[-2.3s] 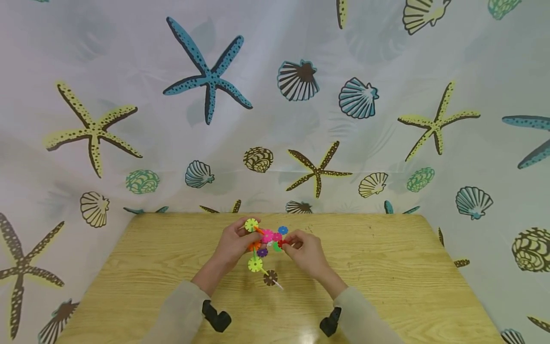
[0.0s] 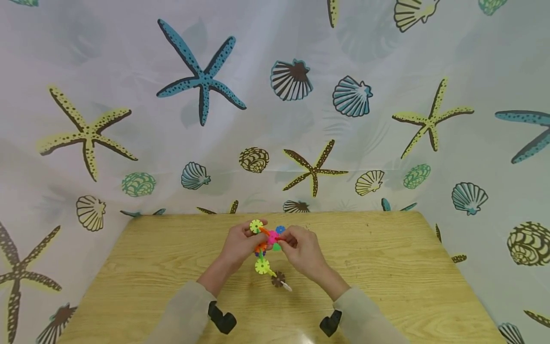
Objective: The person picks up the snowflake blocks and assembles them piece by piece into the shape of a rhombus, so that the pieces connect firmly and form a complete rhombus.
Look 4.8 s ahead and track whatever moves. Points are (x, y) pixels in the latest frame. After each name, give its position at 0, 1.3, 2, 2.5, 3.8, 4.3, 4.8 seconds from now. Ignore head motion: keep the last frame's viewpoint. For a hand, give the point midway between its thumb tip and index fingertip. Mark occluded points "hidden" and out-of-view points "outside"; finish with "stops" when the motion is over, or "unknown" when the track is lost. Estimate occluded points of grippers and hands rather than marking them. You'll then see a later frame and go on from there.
multicolored snowflake block chain: (261, 247) (255, 247) (252, 246) (252, 246) (251, 248) (251, 248) (248, 245)
red snowflake block: (278, 239) (273, 236) (270, 236) stops

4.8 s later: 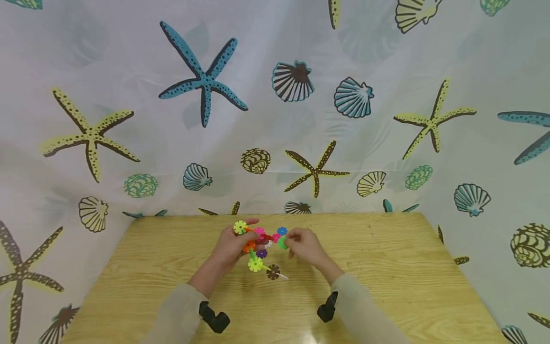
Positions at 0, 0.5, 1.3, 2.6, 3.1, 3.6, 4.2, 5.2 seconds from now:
multicolored snowflake block chain: (249, 247) (249, 246) (250, 246) (250, 245) (250, 245) (249, 246) (251, 248) (259, 278)
green snowflake block: (283, 243) (282, 240) (280, 242) (278, 239) (276, 240) (276, 240) (279, 238) (274, 250)
left hand: (247, 222) (246, 221) (248, 221) (252, 221) (254, 222) (254, 223) (255, 223) (259, 243)

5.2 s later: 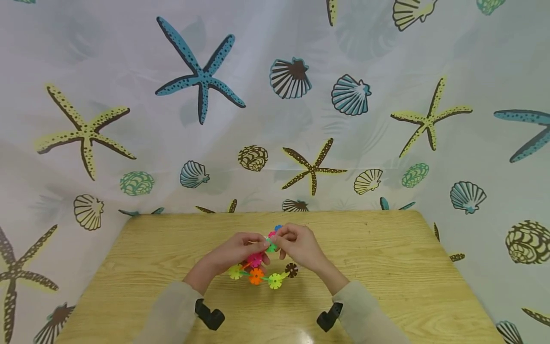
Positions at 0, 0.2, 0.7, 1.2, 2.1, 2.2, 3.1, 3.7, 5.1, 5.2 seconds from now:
multicolored snowflake block chain: (256, 275) (253, 276) (252, 273) (250, 273) (250, 269) (251, 269) (254, 267) (256, 267) (261, 266) (263, 265)
green snowflake block: (272, 247) (268, 247) (264, 242) (263, 242) (259, 238) (260, 237) (263, 236) (264, 235) stops
pink snowflake block: (272, 234) (272, 234) (272, 234) (274, 235) (275, 239) (276, 239) (286, 230) (279, 230) (276, 232) (276, 232)
left hand: (256, 241) (253, 241) (250, 238) (249, 238) (246, 234) (247, 233) (248, 232) (250, 231) stops
right hand: (260, 233) (265, 225) (273, 225) (261, 228) (261, 232) (262, 233) (270, 225) (266, 226) (260, 229) (260, 228)

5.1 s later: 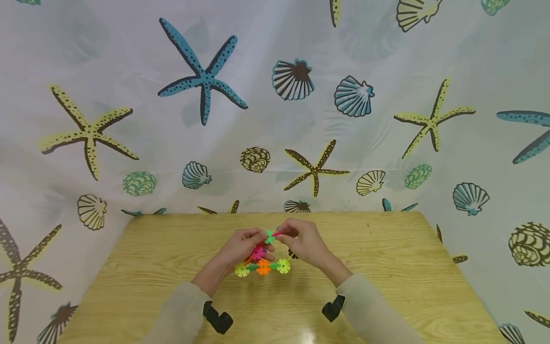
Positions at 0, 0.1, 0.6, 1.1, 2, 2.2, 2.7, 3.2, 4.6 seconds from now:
multicolored snowflake block chain: (263, 267) (265, 266) (266, 267) (262, 266) (257, 274) stops
right hand: (262, 230) (262, 229) (262, 229) (274, 220) (273, 222) (271, 224) (268, 224) (265, 225) (274, 221)

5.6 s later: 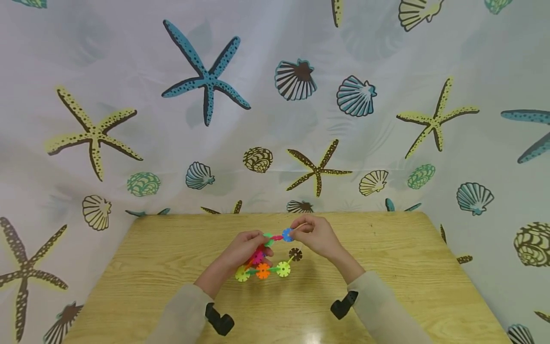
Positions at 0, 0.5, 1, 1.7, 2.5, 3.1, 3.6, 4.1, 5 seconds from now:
multicolored snowflake block chain: (263, 270) (266, 272) (268, 273) (267, 278) (252, 279) (250, 282) (248, 283) (248, 284) (253, 283)
green snowflake block: (268, 237) (270, 238) (271, 242) (268, 250) (251, 254) (250, 254) (250, 253) (250, 254) (246, 248)
pink snowflake block: (278, 237) (279, 237) (278, 238) (274, 243) (257, 246) (256, 247) (256, 246) (256, 246) hidden
blue snowflake block: (288, 235) (287, 236) (286, 236) (281, 241) (266, 242) stops
left hand: (255, 235) (258, 234) (258, 236) (266, 232) (251, 234) (248, 234) (248, 234) (248, 234) (252, 237)
right hand: (275, 225) (273, 226) (273, 227) (268, 231) (269, 222) (261, 227) (256, 234) (254, 234) (262, 227)

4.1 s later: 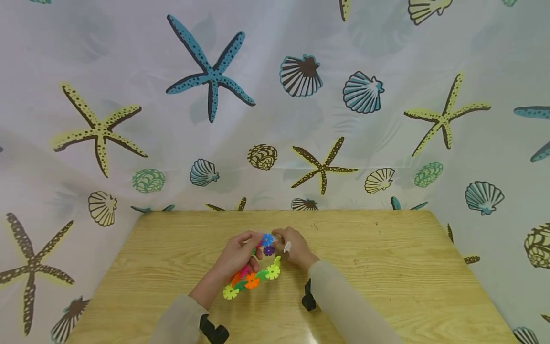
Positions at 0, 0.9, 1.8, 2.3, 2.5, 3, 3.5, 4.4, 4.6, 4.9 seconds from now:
multicolored snowflake block chain: (252, 281) (256, 281) (261, 277) (263, 277) (265, 277) (269, 275) (269, 276) (272, 277) (275, 282) (279, 285)
green snowflake block: (254, 251) (250, 245) (254, 241) (257, 240) (258, 240) (261, 240) (262, 241) (263, 242) hidden hidden
pink snowflake block: (260, 244) hidden hidden hidden hidden (269, 236) (269, 236) hidden hidden hidden
blue snowflake block: (267, 240) (268, 238) (272, 234) (274, 234) stops
white snowflake block: (276, 238) (279, 235) (283, 227) (283, 229) (284, 230) (287, 229) (286, 230) stops
left hand: (252, 231) (256, 234) (261, 232) (263, 233) (265, 233) (266, 231) (268, 231) stops
right hand: (258, 232) (266, 225) stops

